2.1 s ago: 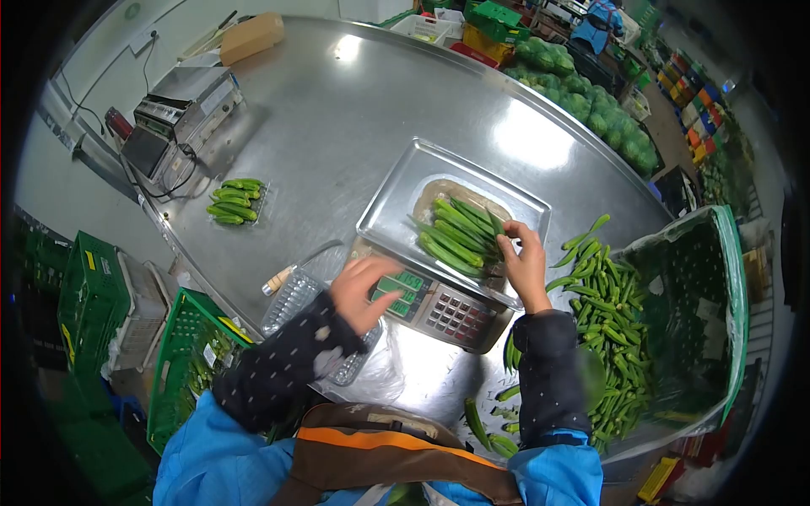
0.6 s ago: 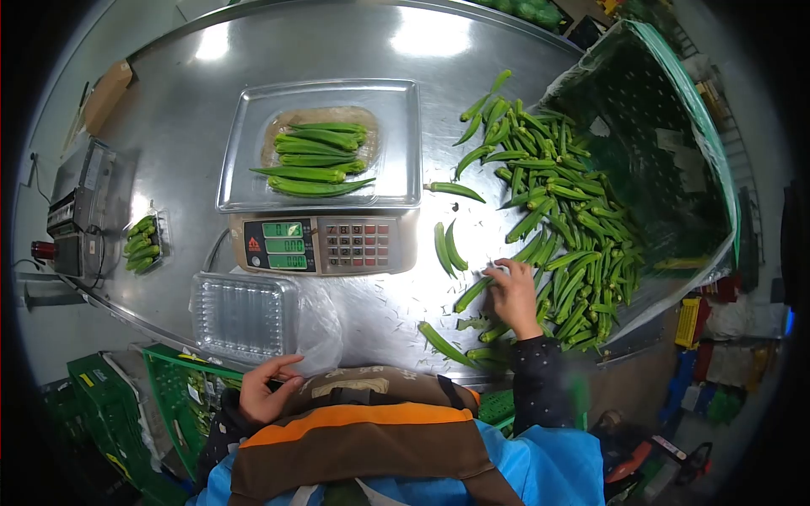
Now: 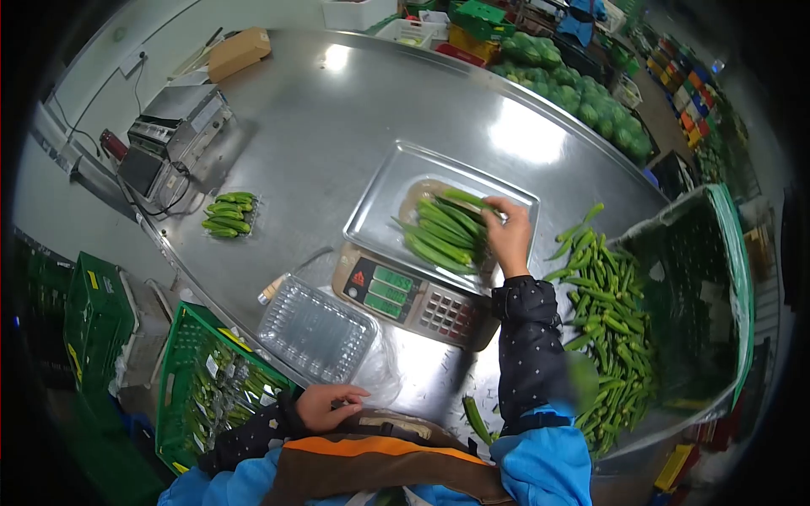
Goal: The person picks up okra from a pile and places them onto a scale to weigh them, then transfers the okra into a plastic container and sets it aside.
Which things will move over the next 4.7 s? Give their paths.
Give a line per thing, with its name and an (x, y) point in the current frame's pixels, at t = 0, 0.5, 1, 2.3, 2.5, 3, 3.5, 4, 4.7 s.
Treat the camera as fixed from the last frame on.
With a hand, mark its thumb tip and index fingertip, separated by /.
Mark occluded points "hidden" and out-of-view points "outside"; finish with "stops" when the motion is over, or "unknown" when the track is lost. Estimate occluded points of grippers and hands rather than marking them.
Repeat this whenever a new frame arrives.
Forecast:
clear plastic tray filled with okra: (445, 230) (445, 230) (445, 230) (263, 168) (235, 166) stops
clear plastic tray: (316, 329) (316, 329) (316, 329) (316, 329) (316, 329) (324, 335) (318, 330) (465, 231) (468, 230)
left hand: (359, 410)/(368, 395) (346, 309)/(354, 295) (411, 221)/(386, 199) (249, 240)/(247, 216) (233, 243)/(233, 224) (284, 367)/(286, 363) (291, 369)/(292, 362) (420, 284)/(441, 279) (446, 357)/(466, 344)
right hand: (487, 213)/(489, 204) (536, 279)/(532, 275) (502, 278)/(504, 269) (279, 174)/(287, 167) (266, 180)/(274, 173) (357, 401)/(344, 385) (359, 373)/(352, 365) (542, 353)/(569, 339) (609, 387)/(607, 377)

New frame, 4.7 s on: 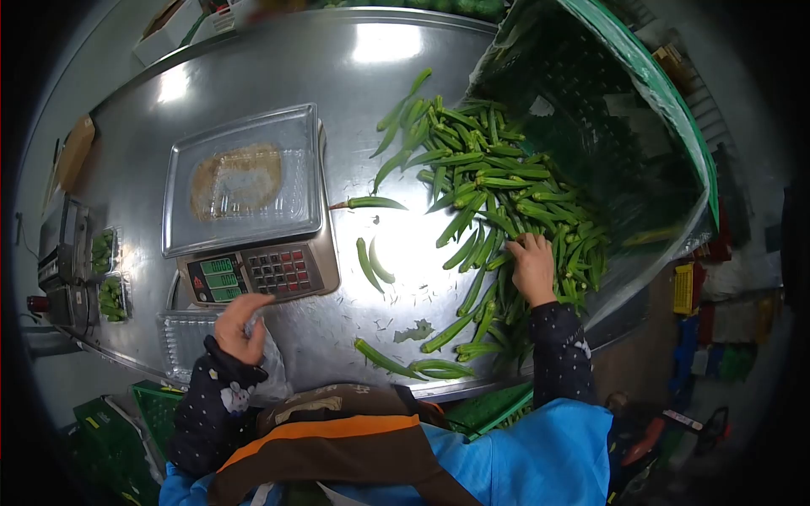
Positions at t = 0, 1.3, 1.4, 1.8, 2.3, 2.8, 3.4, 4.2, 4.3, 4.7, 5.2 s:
large bunch of okra pods: hidden (346, 351) (347, 351) (363, 356) (348, 350) (344, 348) (351, 353) (346, 364) (364, 345) (352, 344) (333, 350)
left hand: (257, 322)/(267, 300) (365, 348)/(361, 337) (365, 348)/(362, 333) (383, 347)/(390, 332) (360, 346)/(369, 327) (359, 343)/(367, 321) (364, 360)/(374, 338) (355, 394)/(368, 379) (373, 349)/(387, 339) (368, 358)/(381, 338) (340, 342)/(353, 323)
right hand: (524, 259)/(513, 248) (510, 291)/(533, 285) (508, 289)/(530, 281) (413, 343)/(412, 335) (481, 292)/(477, 273) (472, 292)/(463, 278) (454, 346)/(445, 333) (512, 334)/(533, 328) (511, 326)/(542, 326) (493, 318)/(507, 308) (363, 358)/(360, 329)

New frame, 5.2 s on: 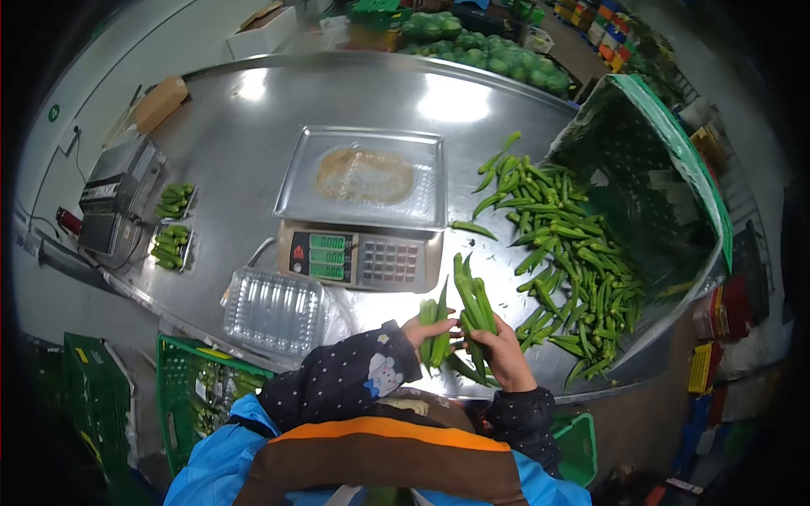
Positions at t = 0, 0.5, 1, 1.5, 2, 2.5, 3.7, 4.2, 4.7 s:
large bunch of okra pods: (435, 331) (429, 333) (421, 335) (415, 340) (405, 329) (410, 330) (372, 178) (379, 182) (379, 182)
left hand: (449, 321)/(454, 313) (433, 312)/(444, 313) (420, 323)/(442, 319) (412, 328)/(435, 309) (406, 323)/(424, 299) (412, 325)/(427, 301) (387, 255)/(382, 236) (387, 316)/(393, 304) (417, 320)/(420, 310)
right hand: (473, 333)/(469, 312) (454, 330)/(439, 323) (453, 358)/(445, 332) (446, 357)/(445, 339) (459, 346)/(466, 327) (456, 324)/(446, 316) (385, 198)/(372, 157) (526, 151)/(533, 146) (506, 239)/(512, 222)

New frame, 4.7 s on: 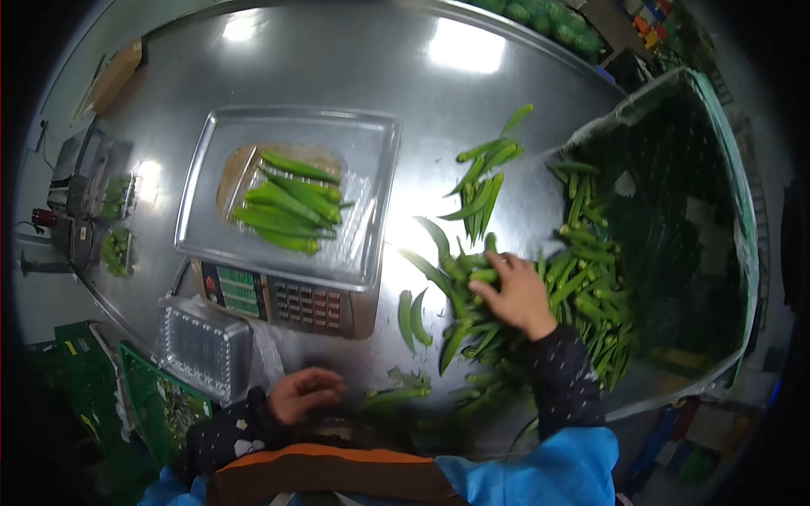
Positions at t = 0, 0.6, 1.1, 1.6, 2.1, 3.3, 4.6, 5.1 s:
okra pod with long reddish stem: (428, 268) (428, 268) (428, 268) (428, 268) (428, 268) (428, 268) (410, 368) (418, 400)
small bunch of okra pods: hidden hidden hidden (442, 302) (444, 318) (448, 302) (465, 377) (477, 405)
left hand: (330, 396)/(338, 380) (394, 410)/(417, 391) (394, 403)/(401, 391) (394, 398)/(399, 390) (384, 401)/(393, 394) (369, 365)/(366, 350) (408, 409)/(422, 381) (413, 430)/(428, 417)
right hand: (475, 287)/(492, 254) (503, 391)/(505, 377) (475, 306)/(479, 298) (440, 300)/(453, 292) (447, 324)/(456, 309) (438, 299)/(431, 284) (436, 378)/(451, 363) (441, 409)/(457, 394)

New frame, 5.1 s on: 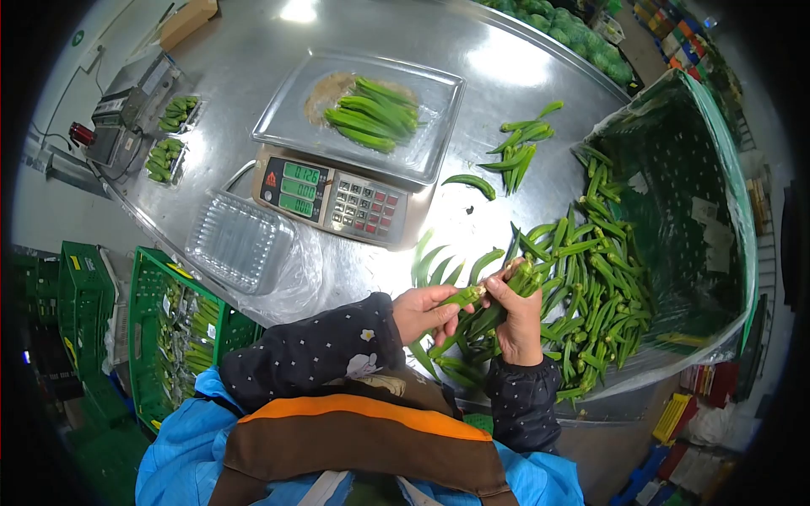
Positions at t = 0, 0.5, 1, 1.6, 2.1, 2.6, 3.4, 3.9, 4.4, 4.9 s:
okra pod with long reddish stem: (456, 301) (433, 306) (435, 141) (434, 160) (476, 260) (445, 290) (543, 264) (632, 222) (669, 142) (541, 192)
small bunch of okra pods: (520, 281) (588, 290) (525, 352) (471, 393) (460, 364) (456, 358) (506, 360) (607, 364) (673, 287) (511, 363)
left hand: (456, 309)/(468, 307) (437, 284)/(462, 329) (371, 103)/(444, 93) (375, 241)/(376, 144) (465, 359)/(446, 288) (424, 305)/(427, 272) (509, 275)/(586, 170) (509, 332)/(592, 264) (459, 311)/(500, 278) (623, 134)/(590, 64)
right hand: (488, 281)/(501, 272) (555, 270)/(580, 272) (456, 364)/(464, 359) (453, 384)/(467, 375) (415, 339)/(436, 335) (409, 346)/(425, 340) (486, 348)/(484, 325) (582, 308)/(599, 306) (644, 209)/(662, 226) (469, 291)/(511, 303)

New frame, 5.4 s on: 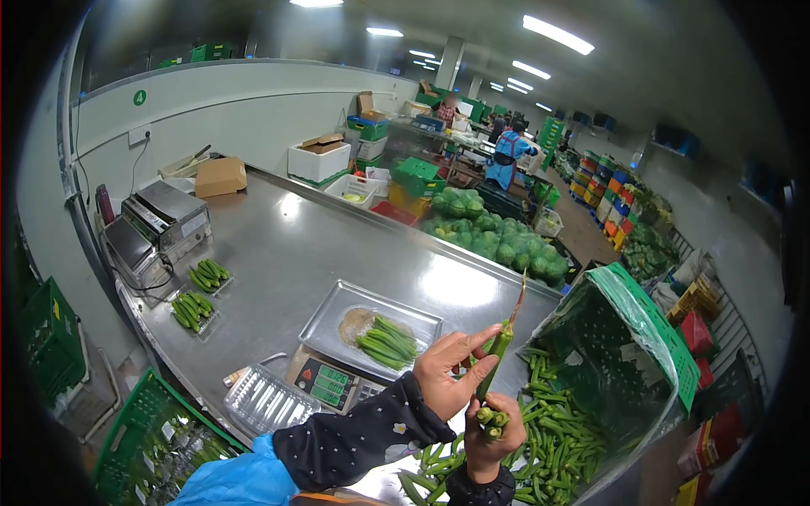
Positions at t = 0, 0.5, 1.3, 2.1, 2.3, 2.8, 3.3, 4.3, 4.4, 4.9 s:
okra pod with long reddish stem: (494, 359) (489, 361) (498, 285) (528, 268) (530, 267) (494, 346) (475, 434) hidden hidden hidden
small bunch of okra pods: (491, 421) (486, 419) (515, 339) (544, 335) (546, 336) (505, 392) (457, 464) (384, 452) stops
short okra pod: hidden hidden hidden hidden hidden hidden hidden (470, 371) (471, 372) (448, 385)
left hand: (493, 365)/(498, 329) (491, 363)/(499, 326) (337, 478)/(340, 472) (339, 481)/(345, 475) (339, 481)/(343, 475) (338, 481)/(343, 476) (353, 481)/(355, 474) (402, 465)/(395, 467) (397, 463)/(394, 463) (393, 464)/(392, 463)
right hand: (475, 401)/(490, 398) (471, 400)/(487, 398) (499, 324)/(509, 326) (527, 311)/(536, 312) (528, 311)/(537, 311) (497, 380)/(505, 381) (449, 465)/(457, 461) (486, 372)/(486, 375) (486, 363)/(491, 367) (474, 366)/(482, 367)

